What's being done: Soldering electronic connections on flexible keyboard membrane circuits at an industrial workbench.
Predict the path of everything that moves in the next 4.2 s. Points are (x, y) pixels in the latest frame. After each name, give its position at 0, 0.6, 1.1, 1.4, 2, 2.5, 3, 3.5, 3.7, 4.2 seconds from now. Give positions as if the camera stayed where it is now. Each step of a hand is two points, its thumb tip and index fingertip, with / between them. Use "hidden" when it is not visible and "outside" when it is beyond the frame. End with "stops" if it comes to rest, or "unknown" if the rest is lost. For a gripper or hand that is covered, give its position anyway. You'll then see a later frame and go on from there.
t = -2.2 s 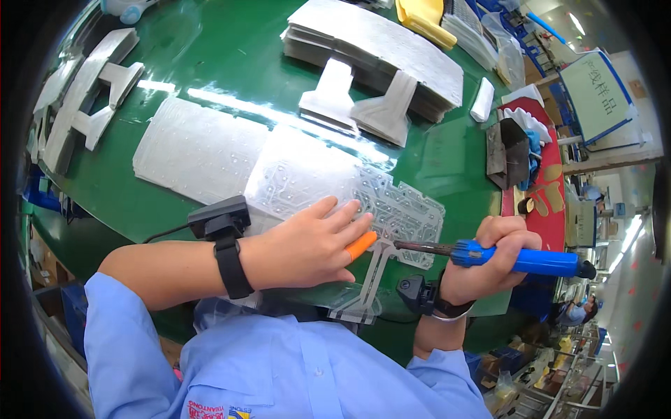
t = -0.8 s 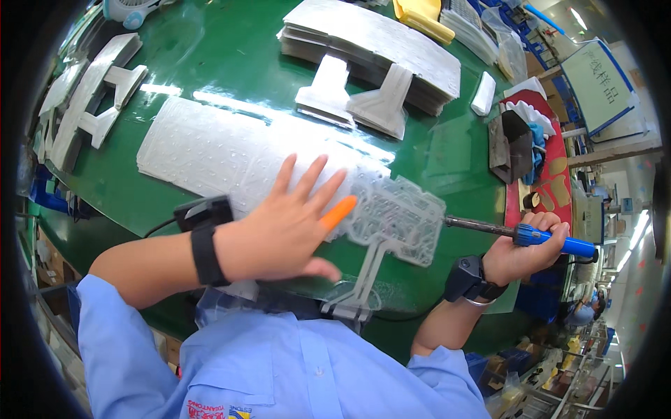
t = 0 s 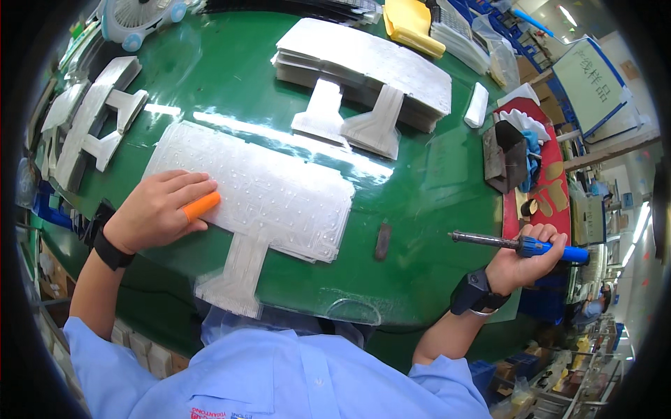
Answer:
blue soldering iron: (524, 246) (516, 237) (536, 261) (490, 259) (465, 250) (503, 244) (523, 240) (527, 240) (526, 241) (520, 236)
translucent keyboard membrane sheet: (252, 191) (265, 194) (265, 194) hidden hidden hidden hidden hidden hidden hidden
translucent keyboard membrane sheet: (367, 59) (371, 63) (381, 170) (344, 207) (342, 207) (347, 207) (339, 267) (254, 180) (260, 189) (264, 194)
left hand: (199, 216)/(212, 196) (336, 66)/(339, 59) (336, 193)/(355, 178) (345, 281)/(354, 240) (346, 283)/(355, 239) (362, 288)/(376, 248) (317, 315)/(341, 266) (203, 198)/(219, 189) (206, 200)/(227, 192) (339, 71)/(342, 60)
right hand: (566, 233)/(546, 242) (558, 225)/(538, 233) (572, 254)/(553, 262) (533, 243)/(516, 247) (487, 224)/(483, 230) (547, 225)/(528, 235) (564, 229)/(545, 234) (564, 231)/(547, 238) (566, 232)/(547, 240) (559, 227)/(541, 232)

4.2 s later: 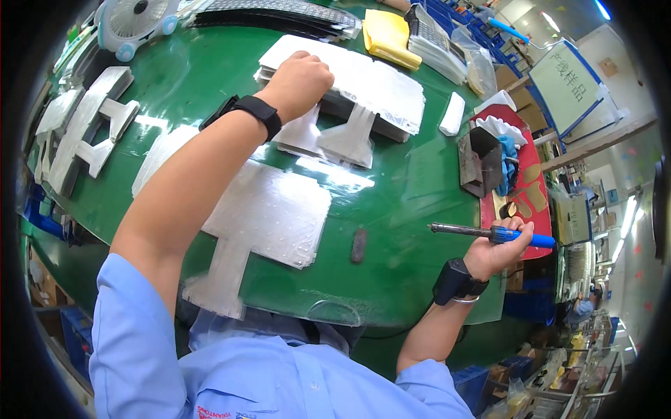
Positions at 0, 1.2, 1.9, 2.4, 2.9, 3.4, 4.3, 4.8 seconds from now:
blue soldering iron: (497, 235) (442, 248) (470, 243) (480, 242) (506, 240) (505, 240) (506, 244) (456, 251)
translucent keyboard membrane sheet: (346, 76) (321, 213) (321, 211) (323, 215) (296, 281) (242, 198) (248, 207) hidden
translucent keyboard membrane sheet: hidden hidden hidden hidden hidden (338, 75) (342, 103) (318, 210)
left hand: (316, 86)/(319, 75) (325, 289)/(339, 242) (346, 296)/(361, 248) (338, 291)/(354, 235) (274, 325)/(281, 300) (189, 206)/(201, 184) (317, 117)/(328, 108) (330, 280)/(343, 240)
right hand: (536, 223)/(518, 230) (466, 222)/(460, 229) (510, 220)/(492, 232) (522, 222)/(504, 233) (546, 230)/(526, 235) (543, 226)/(525, 243) (544, 234)/(526, 241) (500, 230)/(482, 243)

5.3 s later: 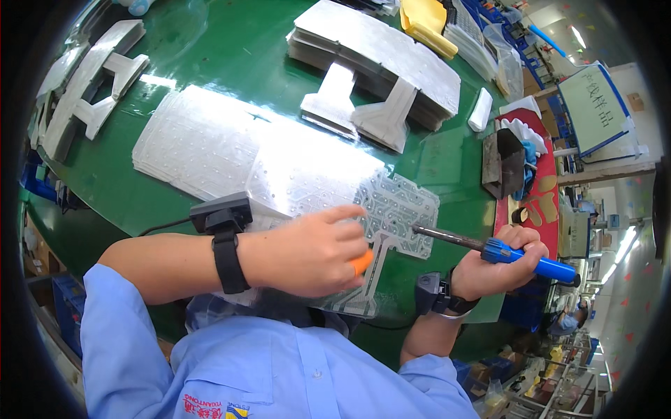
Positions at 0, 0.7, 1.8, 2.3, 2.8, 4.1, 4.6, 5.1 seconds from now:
blue soldering iron: (497, 251) (468, 243) (510, 242) (516, 246) (511, 244) (480, 255) (468, 245) (500, 247)
translucent keyboard membrane sheet: (342, 189) (340, 187) (332, 232) (277, 174) (271, 171) hidden hidden hidden
translucent keyboard membrane sheet: hidden hidden hidden hidden (409, 54) (350, 201) stops
left hand: (347, 287)/(358, 254) (350, 273)/(359, 232) (303, 290)/(327, 228) (200, 193)/(225, 177) (321, 78)/(344, 46) (340, 276)/(352, 223) (342, 277)/(349, 223) (357, 280)/(369, 239)
right hand: (540, 243)/(520, 249) (502, 221)/(490, 231) (550, 235)/(531, 242) (554, 246)/(536, 247) (547, 240)/(532, 242) (506, 237)/(499, 240) (483, 221)/(481, 227) (539, 234)/(522, 237)

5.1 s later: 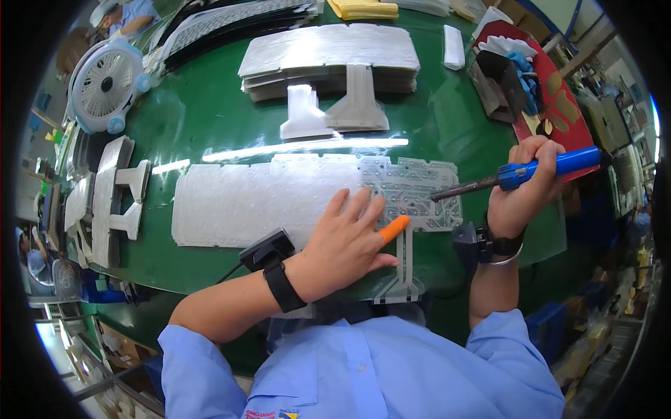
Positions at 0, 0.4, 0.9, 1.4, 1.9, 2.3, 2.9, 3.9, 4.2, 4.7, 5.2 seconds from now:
blue soldering iron: (516, 175) (531, 164) (538, 168) (534, 166) (533, 164) (532, 164) (541, 175) (468, 192) (519, 178) (533, 167) (542, 169)
translucent keyboard membrane sheet: (363, 195) (369, 196) (314, 221) (273, 202) (273, 202) (273, 202) hidden hidden hidden hidden hidden
translucent keyboard membrane sheet: hidden hidden hidden (347, 47) (346, 45) (339, 50) (354, 196) (366, 197) (366, 196) (362, 199) (291, 217)
left hand: (396, 263)/(394, 222) (375, 263)/(371, 197) (269, 270)/(286, 250) (235, 130)/(242, 98) (302, 69)/(300, 70) (302, 73)/(302, 60) (362, 247)/(352, 203) (393, 276)/(383, 217) (397, 269)/(404, 218) (375, 257)/(363, 185) (234, 253)/(240, 229)
right hand: (550, 142)/(536, 154) (565, 142)/(554, 149) (577, 152)/(561, 160) (570, 148)/(555, 155) (564, 145)/(552, 154) (562, 144)/(552, 155) (584, 157)/(567, 169) (475, 160)/(478, 167) (558, 142)/(543, 158) (570, 140)/(554, 154) (580, 148)/(563, 160)

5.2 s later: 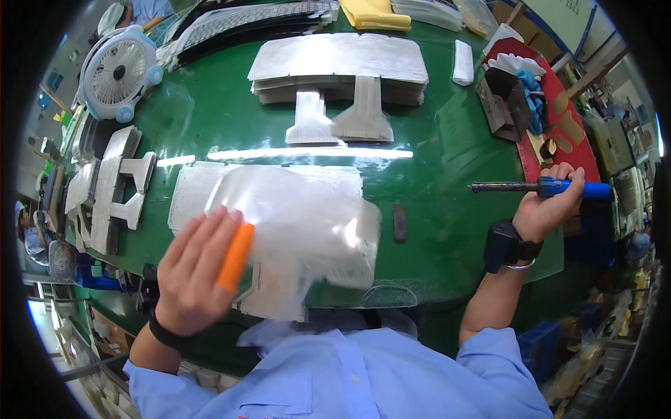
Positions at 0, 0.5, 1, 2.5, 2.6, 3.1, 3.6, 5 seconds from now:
blue soldering iron: (543, 188) (539, 182) (532, 181) (472, 200) (470, 200) (521, 189) (531, 181) (530, 181)
translucent keyboard membrane sheet: (288, 220) (271, 207) (273, 207) hidden hidden hidden hidden hidden
translucent keyboard membrane sheet: hidden (348, 53) (344, 54) (359, 202) (359, 202) (360, 202) (354, 243) (269, 210)
translucent keyboard membrane sheet: hidden hidden hidden hidden hidden hidden (326, 57) (341, 58)
left hand: (229, 251)/(236, 228) (229, 239)/(235, 192) (314, 82)/(311, 67) (377, 275)/(370, 231) (377, 279)/(373, 234) (392, 267)/(402, 229) (342, 302)/(347, 234) (304, 87)/(313, 80)
right hand: (583, 168)/(566, 179) (574, 162)/(562, 170) (566, 162)/(555, 170) (479, 169)/(478, 182) (478, 169)/(476, 181) (559, 157)/(544, 171) (570, 156)/(554, 171) (565, 161)/(549, 171)

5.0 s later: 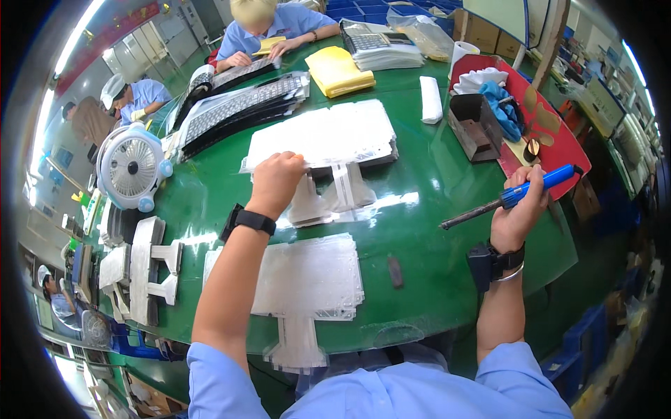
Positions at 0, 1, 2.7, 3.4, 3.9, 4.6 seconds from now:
blue soldering iron: (511, 197) (444, 245) (524, 199) (522, 196) (509, 162) (464, 177)
translucent keyboard membrane sheet: (320, 136) hidden (323, 313) (290, 277) (289, 276) hidden
stack of keyboard membrane sheets: (287, 280) (287, 280) (287, 280) (287, 280) (288, 278) (280, 310)
right hand: (539, 165)/(527, 180) (442, 220)/(447, 225) (556, 166)/(543, 181) (551, 162)/(538, 175) (530, 162)/(512, 156) (372, 343)/(322, 309)

